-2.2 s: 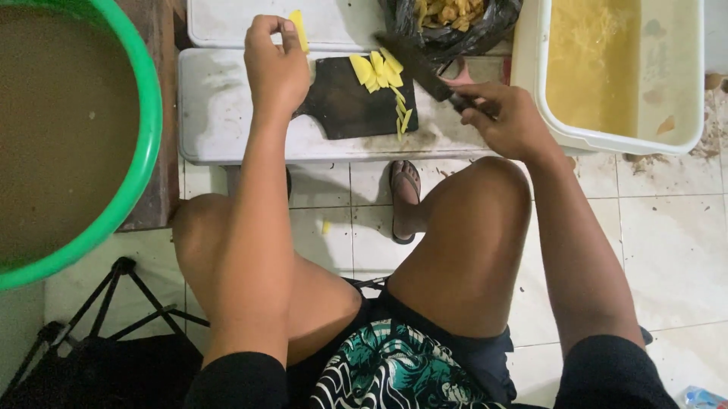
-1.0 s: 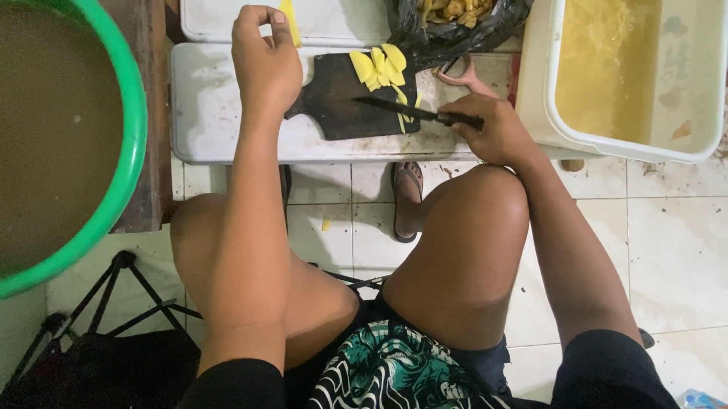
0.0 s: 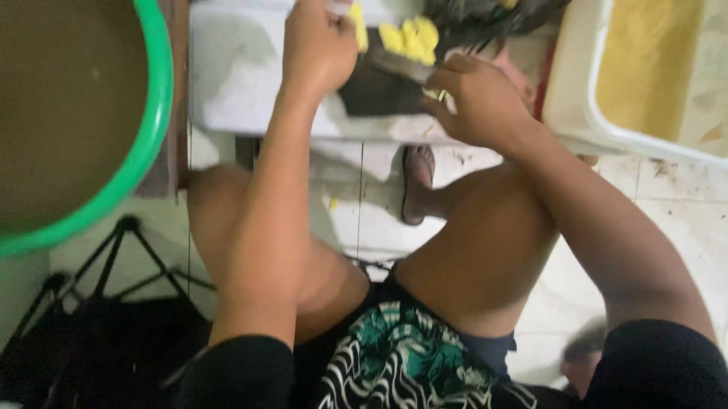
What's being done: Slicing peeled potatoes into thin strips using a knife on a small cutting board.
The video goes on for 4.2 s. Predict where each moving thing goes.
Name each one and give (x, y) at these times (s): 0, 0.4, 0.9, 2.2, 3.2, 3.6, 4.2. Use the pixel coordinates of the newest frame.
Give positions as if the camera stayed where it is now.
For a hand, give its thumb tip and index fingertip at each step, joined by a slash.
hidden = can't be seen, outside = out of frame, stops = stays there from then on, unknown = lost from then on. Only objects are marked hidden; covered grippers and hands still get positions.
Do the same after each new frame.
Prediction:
yellow potato slice: (358, 27) (361, 15) outside (335, 22) (313, 39) (302, 74) (306, 77)
left hand: (340, 19)/(350, 9) (338, 6)/(344, 8) outside (325, 21)/(333, 1) (300, 39)/(308, 20) (287, 70)/(297, 56) (293, 74)/(301, 61)
right hand: (424, 103)/(429, 90) (357, 153)/(359, 144) (345, 174)/(344, 168) (346, 203)/(342, 205) (340, 214)/(336, 213) (537, 54)/(515, 46) (603, 77)/(595, 86)

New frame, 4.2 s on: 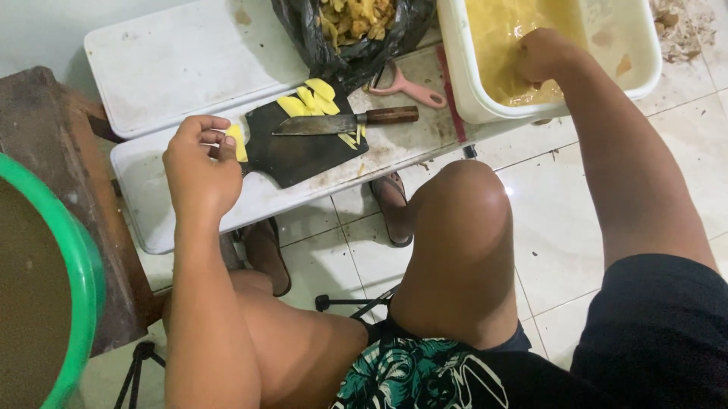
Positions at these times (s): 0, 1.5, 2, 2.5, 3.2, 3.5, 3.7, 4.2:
kitchen knife with wooden handle: (345, 123) (368, 105) (368, 108) (419, 129) (397, 149) (404, 148) (402, 151) (396, 154)
yellow potato slice: (237, 142) (303, 124) (305, 131) (310, 129) (308, 126) (308, 126) (308, 126) hidden
left hand: (223, 143)/(228, 129) (294, 123)/(292, 115) (297, 130)/(295, 123) (301, 122)/(297, 113) (375, 139)/(374, 124) (374, 140)/(374, 124) (374, 139)/(375, 121) (343, 124)/(348, 112)
right hand: (532, 65)/(528, 74) (419, 112)/(410, 100) (408, 122)/(409, 97) (415, 166)/(430, 149) (397, 191)/(410, 176) (401, 189)/(416, 172) (400, 192)/(414, 176) (397, 191)/(408, 171)

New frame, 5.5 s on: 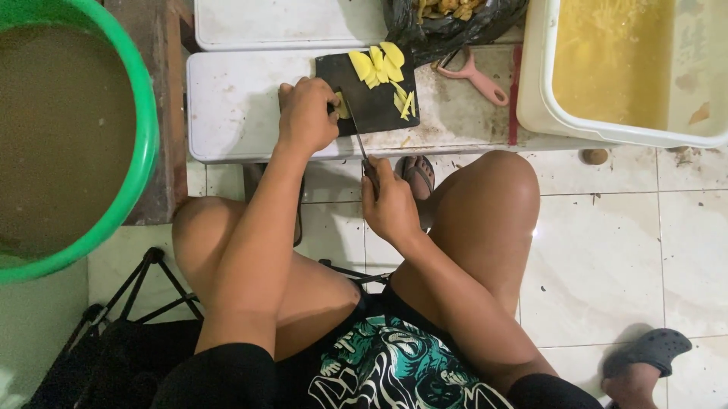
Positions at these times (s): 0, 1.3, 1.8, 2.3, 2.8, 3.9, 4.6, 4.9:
left hand: (332, 112)/(336, 106) (333, 115)/(332, 121) (332, 114)/(334, 116) (334, 114)/(336, 109) (333, 112)/(336, 116) (331, 109)/(333, 121) stops

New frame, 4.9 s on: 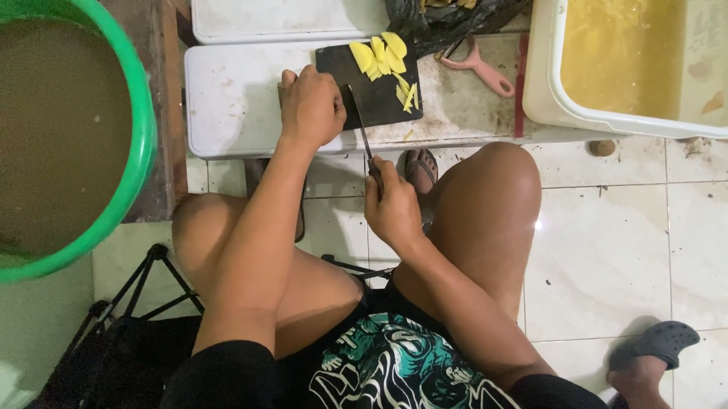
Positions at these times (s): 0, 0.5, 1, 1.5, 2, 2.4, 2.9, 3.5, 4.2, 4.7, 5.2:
kitchen knife with wooden handle: (365, 137) (359, 137) (356, 136) (367, 137) (356, 136) (356, 137) (368, 136) (369, 139) (364, 147) (396, 135) (396, 139)
left hand: (332, 104)/(333, 120) (332, 108)/(326, 121) (336, 108)/(328, 121) (339, 106)/(334, 118) (322, 104)/(320, 109) (326, 97)/(322, 106) (335, 95)/(325, 97) (349, 99)/(335, 98) (320, 83)/(323, 80) (359, 122)/(372, 107) (376, 130)/(385, 106)
right hand: (371, 180)/(375, 159) (368, 180)/(371, 159) (364, 180)/(367, 159) (375, 181)/(379, 159) (365, 180)/(369, 159) (366, 179)/(367, 159) (379, 181)/(383, 162) (380, 185)/(384, 164) (380, 189)/(379, 169) (405, 188)/(406, 165) (401, 187)/(401, 163)

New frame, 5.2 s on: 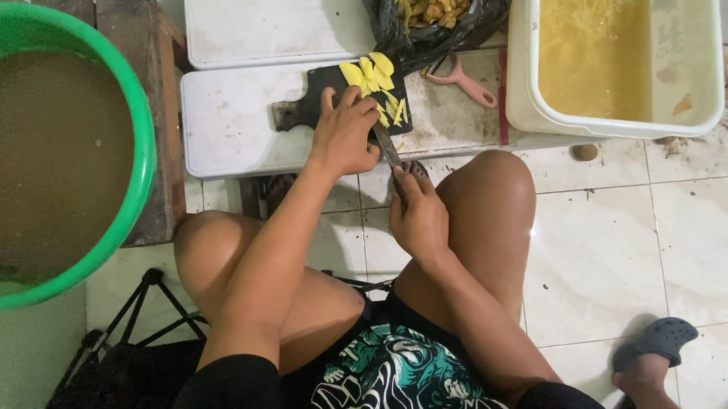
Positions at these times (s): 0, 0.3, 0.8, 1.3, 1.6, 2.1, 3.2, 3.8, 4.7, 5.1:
kitchen knife with wooden handle: (389, 150) (386, 150) (390, 137) (391, 141) (378, 149) (362, 150) (361, 154) stops
yellow potato slice: (350, 75) (350, 75) (355, 75) (342, 89) (322, 104) (338, 120) stops
left hand: (369, 143)/(376, 120) (369, 134)/(377, 115) (348, 80)/(353, 54) (342, 94)/(340, 93) (318, 110)/(331, 107) (328, 114)/(324, 111) (330, 116)/(329, 125) (329, 116)/(330, 124) (324, 118)/(325, 132) (325, 117)/(327, 131)
right hand: (396, 196)/(394, 173) (396, 194)/(394, 171) (403, 180)/(403, 161) (403, 181)/(403, 160) (388, 181)/(390, 163) (373, 188)/(376, 164) (369, 185)/(369, 160) stops

